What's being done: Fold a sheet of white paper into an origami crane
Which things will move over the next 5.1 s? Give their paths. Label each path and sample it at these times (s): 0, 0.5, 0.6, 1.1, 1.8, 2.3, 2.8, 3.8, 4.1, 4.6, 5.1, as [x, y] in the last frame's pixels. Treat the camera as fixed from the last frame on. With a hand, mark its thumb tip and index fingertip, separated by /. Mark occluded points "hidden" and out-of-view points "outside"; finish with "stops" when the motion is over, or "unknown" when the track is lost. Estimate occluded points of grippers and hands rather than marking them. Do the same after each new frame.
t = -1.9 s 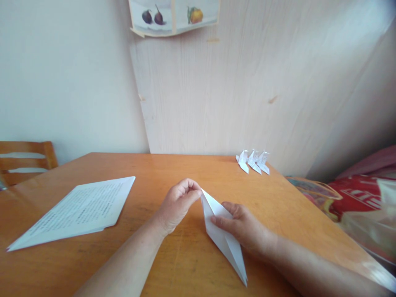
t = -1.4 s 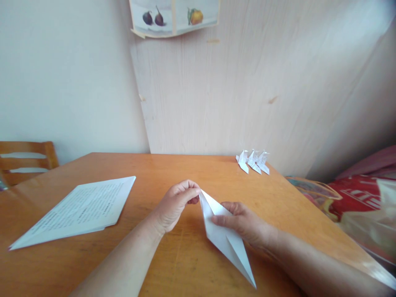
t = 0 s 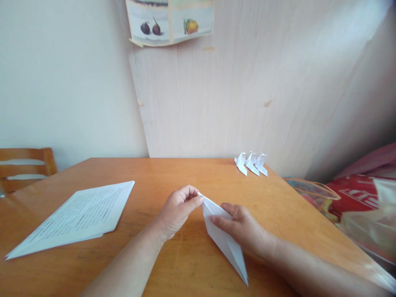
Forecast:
white diamond-shaped folded paper: [223, 235] [223, 235] [222, 235] [221, 246] [223, 252] [220, 259] [221, 265] [216, 265] [212, 266] [204, 268] [202, 269]
left hand: [204, 197]/[200, 200] [206, 197]/[204, 202] [208, 200]/[205, 203] [216, 209]/[211, 210] [221, 217]/[214, 219] [216, 207]/[213, 214] [216, 210]/[212, 218] [218, 209]/[216, 218] [219, 210]/[217, 220] [220, 212]/[215, 222] [220, 214]/[215, 224]
right hand: [211, 219]/[216, 223] [211, 217]/[214, 223] [211, 215]/[214, 221] [221, 202]/[221, 201] [221, 208]/[223, 210] [219, 210]/[222, 214] [219, 213]/[222, 217] [217, 212]/[219, 210] [217, 212]/[219, 212] [218, 214]/[220, 214] [218, 217]/[221, 216]

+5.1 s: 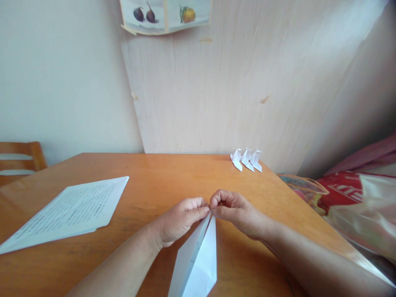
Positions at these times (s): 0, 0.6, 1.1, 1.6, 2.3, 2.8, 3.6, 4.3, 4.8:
white diamond-shaped folded paper: [196, 261] [202, 257] [201, 255] [198, 258] [196, 262] [199, 257] [200, 256] [203, 244] [205, 240]
left hand: [214, 208]/[209, 218] [215, 213]/[210, 215] [217, 210]/[212, 214] [215, 214]/[212, 216] [216, 218]/[214, 219] [216, 212]/[212, 216] [216, 210]/[211, 215] [208, 198]/[204, 204] [195, 201]/[194, 198]
right hand: [212, 211]/[216, 210] [215, 206]/[216, 205] [217, 205]/[216, 206] [216, 208]/[216, 207] [215, 211]/[217, 211] [219, 205]/[215, 206] [214, 206]/[216, 210] [213, 198]/[215, 210] [210, 217]/[208, 218]

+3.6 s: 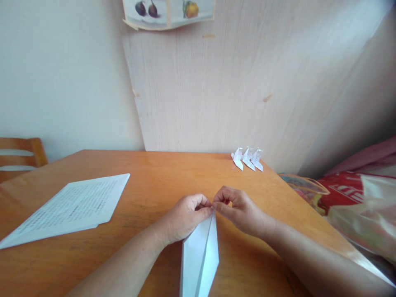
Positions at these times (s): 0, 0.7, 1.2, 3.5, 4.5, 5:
white diamond-shaped folded paper: [200, 253] [204, 241] [206, 237] [202, 235] [207, 236] [203, 236]
left hand: [217, 208]/[212, 213] [209, 196]/[205, 202] [196, 198]/[195, 195] [204, 228]/[211, 231] [201, 218]/[211, 218] unknown
right hand: [216, 204]/[217, 208] [214, 196]/[216, 208] [211, 215]/[209, 216] [204, 248]/[199, 245] [215, 209]/[209, 213] [212, 244]/[209, 246]

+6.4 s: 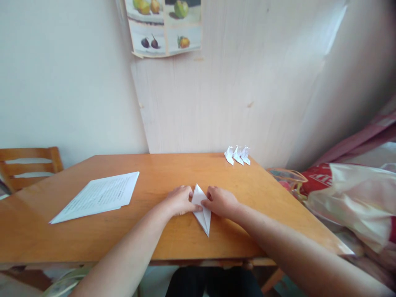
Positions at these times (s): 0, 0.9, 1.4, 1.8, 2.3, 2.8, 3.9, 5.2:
white diamond-shaped folded paper: [202, 209] [210, 252] outside outside hidden outside outside hidden
left hand: [202, 210]/[194, 200] [206, 254]/[196, 238] outside outside unknown
right hand: [205, 202]/[209, 200] [215, 268]/[206, 278] outside outside unknown

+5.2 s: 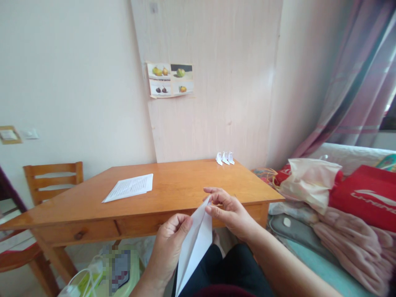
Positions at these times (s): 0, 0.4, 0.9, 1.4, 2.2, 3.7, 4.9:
white diamond-shaped folded paper: [196, 240] [198, 243] [190, 230] [194, 228] [195, 232] [195, 241] [195, 240]
left hand: [194, 219]/[193, 226] [195, 221]/[194, 228] [183, 214]/[183, 217] [185, 215]/[185, 217] [185, 215]/[187, 215] [181, 213]/[176, 211] [176, 215]/[174, 213]
right hand: [208, 209]/[207, 207] [209, 200]/[208, 206] [196, 224]/[194, 226] [194, 227]/[191, 228] [192, 234]/[192, 239] [194, 246]/[193, 249] [193, 244]/[194, 247]

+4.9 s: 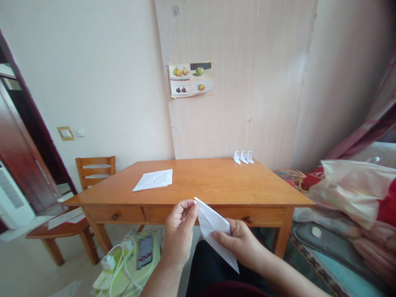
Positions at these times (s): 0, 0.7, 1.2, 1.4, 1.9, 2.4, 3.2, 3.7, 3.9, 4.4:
white diamond-shaped folded paper: [215, 232] [214, 233] [215, 235] [216, 233] [216, 233] [215, 235] [215, 229] [209, 219] [208, 219] [216, 224]
left hand: [198, 207]/[195, 205] [196, 205]/[196, 204] [190, 199]/[189, 202] [187, 197]/[190, 201] [203, 203]/[207, 203] [197, 201]/[201, 200] [210, 210]/[214, 211] [204, 206]/[205, 205] [206, 208]/[207, 207] [214, 210]/[215, 209]
right hand: [213, 235]/[213, 238] [213, 240]/[214, 243] [214, 241]/[213, 246] [214, 238]/[214, 240] [215, 238]/[217, 242] [214, 238]/[213, 241] [215, 234]/[213, 234] [214, 234]/[217, 240] [214, 235]/[216, 240] [222, 211]/[225, 223]

